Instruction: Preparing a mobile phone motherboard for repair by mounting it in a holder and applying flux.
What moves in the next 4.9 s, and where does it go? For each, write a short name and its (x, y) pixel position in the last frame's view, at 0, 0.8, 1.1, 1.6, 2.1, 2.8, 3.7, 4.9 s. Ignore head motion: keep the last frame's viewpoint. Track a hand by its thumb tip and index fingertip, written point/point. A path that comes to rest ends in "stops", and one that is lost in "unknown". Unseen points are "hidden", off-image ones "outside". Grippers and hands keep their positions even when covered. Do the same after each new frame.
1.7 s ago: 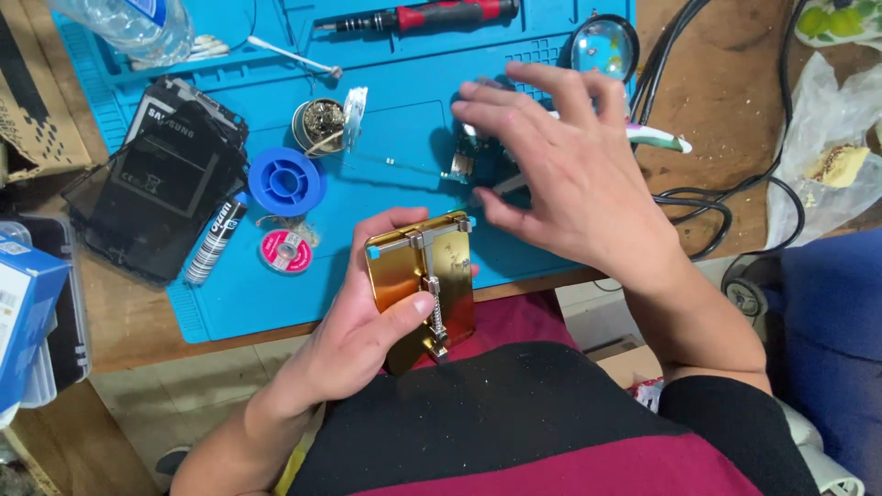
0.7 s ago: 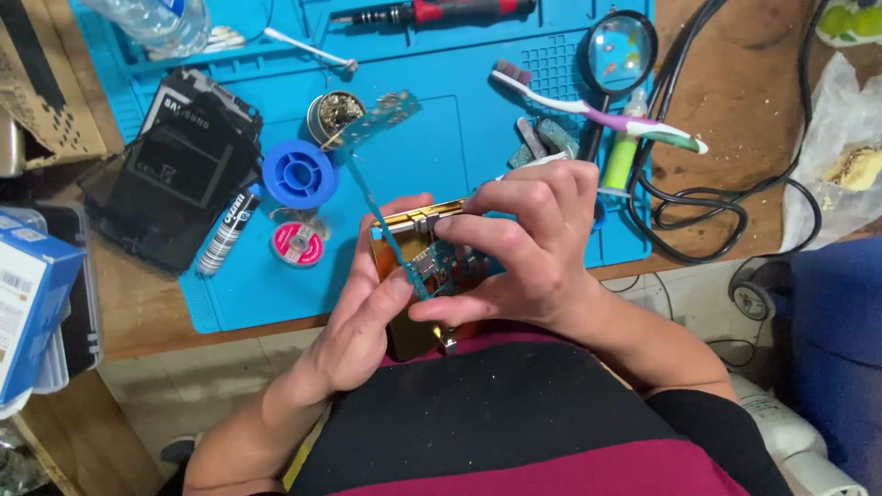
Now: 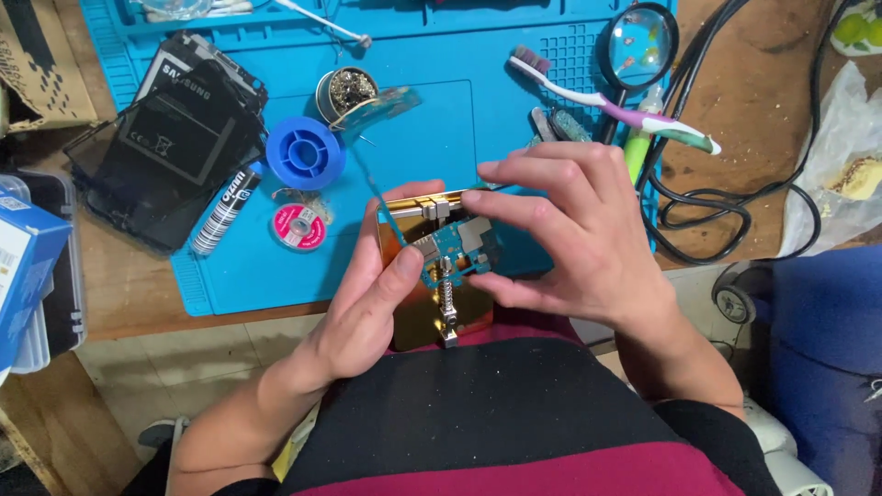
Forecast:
teal phone motherboard: (456, 249) (446, 244) (452, 241) (452, 243) (447, 243) (451, 252) (461, 219) (456, 246)
left hand: (410, 252)/(432, 189) (426, 269)/(429, 190) (421, 264)/(428, 189) (427, 267)/(431, 188) (420, 265)/(437, 194) (415, 264)/(436, 194) (425, 268)/(437, 192) (423, 263)/(446, 207)
right hand: (465, 283)/(471, 193) (459, 301)/(481, 250) (459, 297)/(517, 219) (451, 300)/(498, 230) (460, 296)/(491, 231) (461, 297)/(488, 248) (464, 274)/(492, 227) (462, 289)/(474, 259)

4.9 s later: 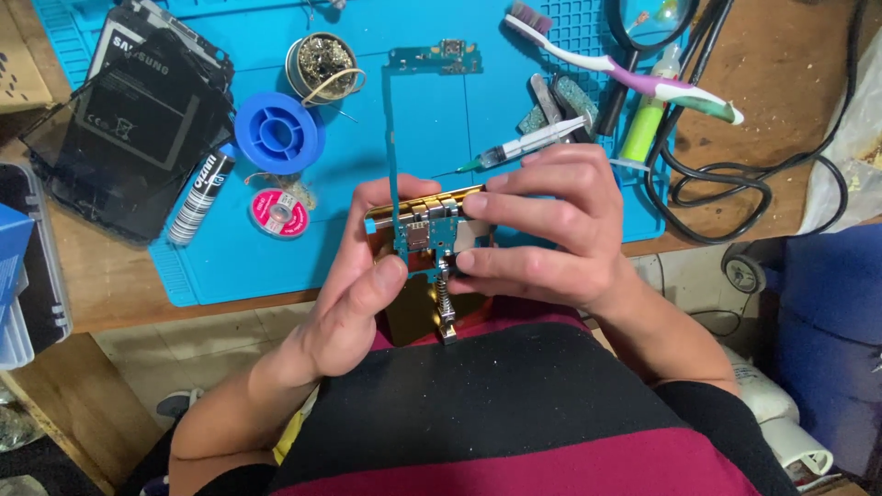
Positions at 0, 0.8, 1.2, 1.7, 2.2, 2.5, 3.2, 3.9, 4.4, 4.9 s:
gold metal circuit board holder: (431, 267) (422, 272) (423, 272) (421, 273) (423, 272) (424, 273) (430, 277) (431, 276) (434, 271) (442, 282)
teal phone motherboard: (438, 238) (427, 249) (429, 249) (425, 250) (428, 250) (430, 250) (432, 254) (436, 246) (437, 240) (468, 254)
left hand: (398, 261)/(428, 194) (399, 238)/(424, 200) (406, 242)/(430, 201) (402, 248)/(421, 204) (405, 250)/(418, 203) (406, 249)/(425, 204) (422, 264)/(425, 210) (418, 256)/(424, 204) (430, 277)/(437, 191) (432, 291)/(444, 159)
right hand: (447, 285)/(458, 253) (439, 288)/(440, 267) (442, 294)/(450, 269) (438, 298)/(444, 272) (440, 301)/(444, 268) (444, 302)/(450, 269) (444, 302)/(466, 271) (448, 307)/(479, 253) (446, 298)/(484, 224) (525, 191)/(477, 179)

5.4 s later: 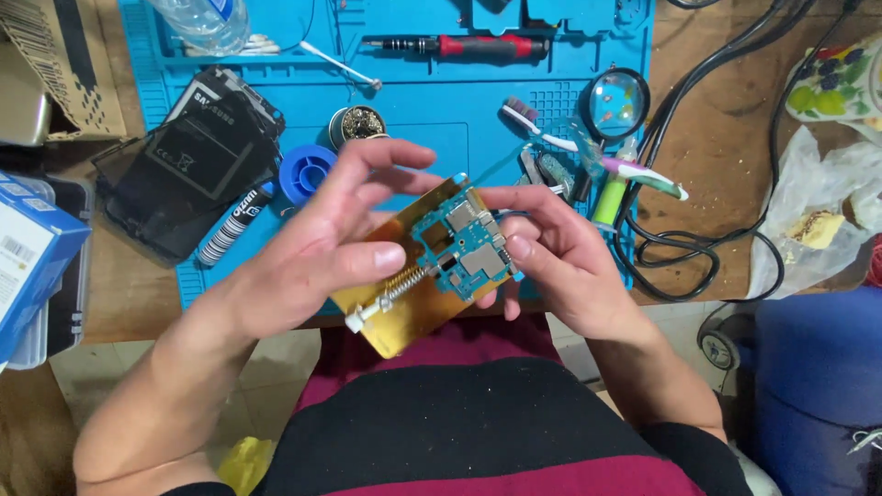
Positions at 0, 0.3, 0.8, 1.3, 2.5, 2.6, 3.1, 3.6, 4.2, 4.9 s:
gold metal circuit board holder: (420, 269) (432, 264) (418, 259) (408, 257) stops
teal phone motherboard: (464, 241) (471, 250) (453, 253) (444, 255) stops
left hand: (394, 255)/(425, 163) (448, 341)/(427, 213) (431, 303)/(417, 220) (423, 303)/(415, 222) (433, 296)/(431, 214) (437, 292)/(434, 213) (438, 294)/(431, 208) (423, 290)/(429, 216) (412, 249)/(429, 218) (417, 248)/(429, 220)
right hand: (511, 242)/(481, 202) (516, 262)/(503, 220) (516, 284)/(510, 233) (561, 233)/(552, 233) (496, 256)/(526, 223) (490, 263)/(526, 221) (498, 260)/(521, 223) (480, 289)/(512, 223) (446, 300)/(474, 220) (447, 302)/(475, 221)

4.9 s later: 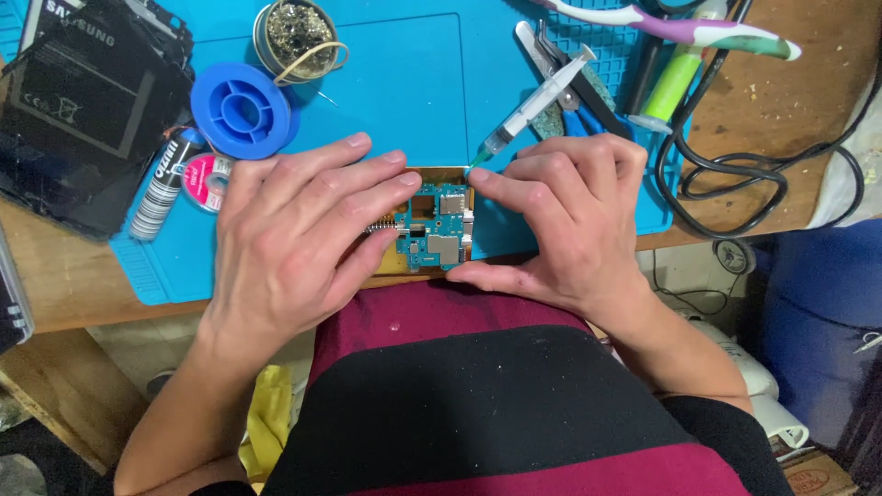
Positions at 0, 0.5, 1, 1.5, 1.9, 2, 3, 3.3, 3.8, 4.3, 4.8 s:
left hand: (400, 216)/(414, 175) (469, 266)/(448, 164) (463, 272)/(456, 168) (464, 267)/(451, 170) (458, 268)/(449, 173) (455, 270)/(449, 175) (452, 270)/(442, 175) (454, 272)/(443, 179) (454, 273)/(446, 175) (458, 288)/(430, 167) (455, 275)/(426, 169)
right hand: (445, 282)/(478, 171) (469, 259)/(490, 176) (472, 247)/(503, 208) (468, 247)/(484, 215) (468, 229)/(485, 229) (468, 223)/(487, 228) (466, 223)/(480, 229) (462, 252)/(483, 233) (464, 253)/(480, 230) (502, 238)/(510, 217) (507, 228)/(520, 208)

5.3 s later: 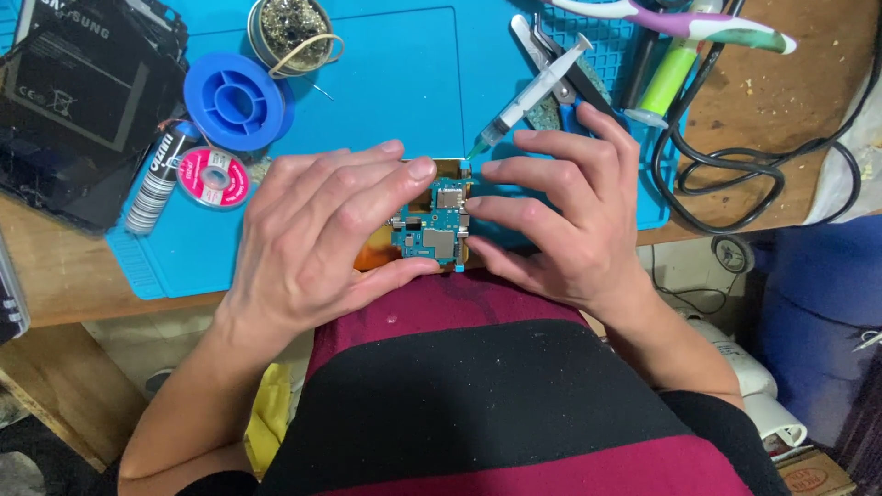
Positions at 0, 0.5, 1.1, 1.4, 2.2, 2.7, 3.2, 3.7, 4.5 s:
clear syringe with green needle: (535, 91) (535, 91) (535, 91) (535, 91) (535, 91) (535, 91) (503, 102) (616, 148) (571, 140)
left hand: (450, 258)/(421, 172) (452, 259)/(443, 188) (454, 266)/(411, 161) (453, 268)/(408, 157) (448, 264)/(427, 187) (451, 285)/(425, 171) (447, 286)/(433, 170) (454, 283)/(431, 156) (458, 287)/(443, 169)
right hand: (463, 235)/(473, 199) (463, 240)/(476, 205) (474, 243)/(486, 201) (481, 239)/(490, 196) (475, 241)/(492, 204) (535, 213)/(551, 175) (520, 60)/(530, 71) (602, 164)/(656, 114) (748, 147)/(756, 131)

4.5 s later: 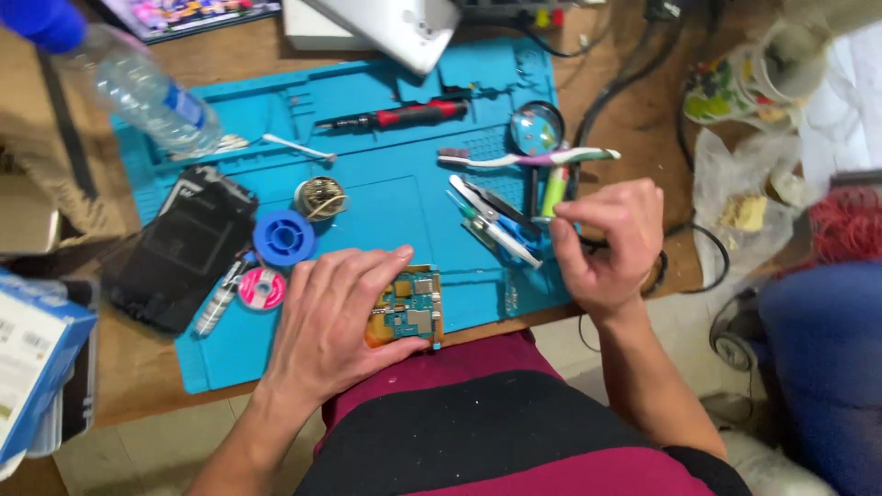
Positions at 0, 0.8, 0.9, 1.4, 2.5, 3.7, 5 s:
lime green flux tube: (555, 185) (555, 185) (555, 185) (554, 188) (452, 286) (320, 250) (406, 287)
blue-handled metal spatula: (489, 214) (489, 214) (489, 214) (489, 214) (489, 214) (522, 215) (493, 286)
left hand: (429, 342)/(405, 254) (426, 328)/(402, 248) (424, 323)/(402, 247) (424, 321)/(402, 250) (487, 306)/(465, 284) (315, 267)/(327, 240) (401, 311)/(388, 272)
right hand: (558, 218)/(564, 211) (593, 172)/(624, 155) (592, 181)/(629, 180) (551, 219)/(579, 219) (504, 255)/(535, 231) (535, 227)/(555, 226) (521, 289)/(513, 278)

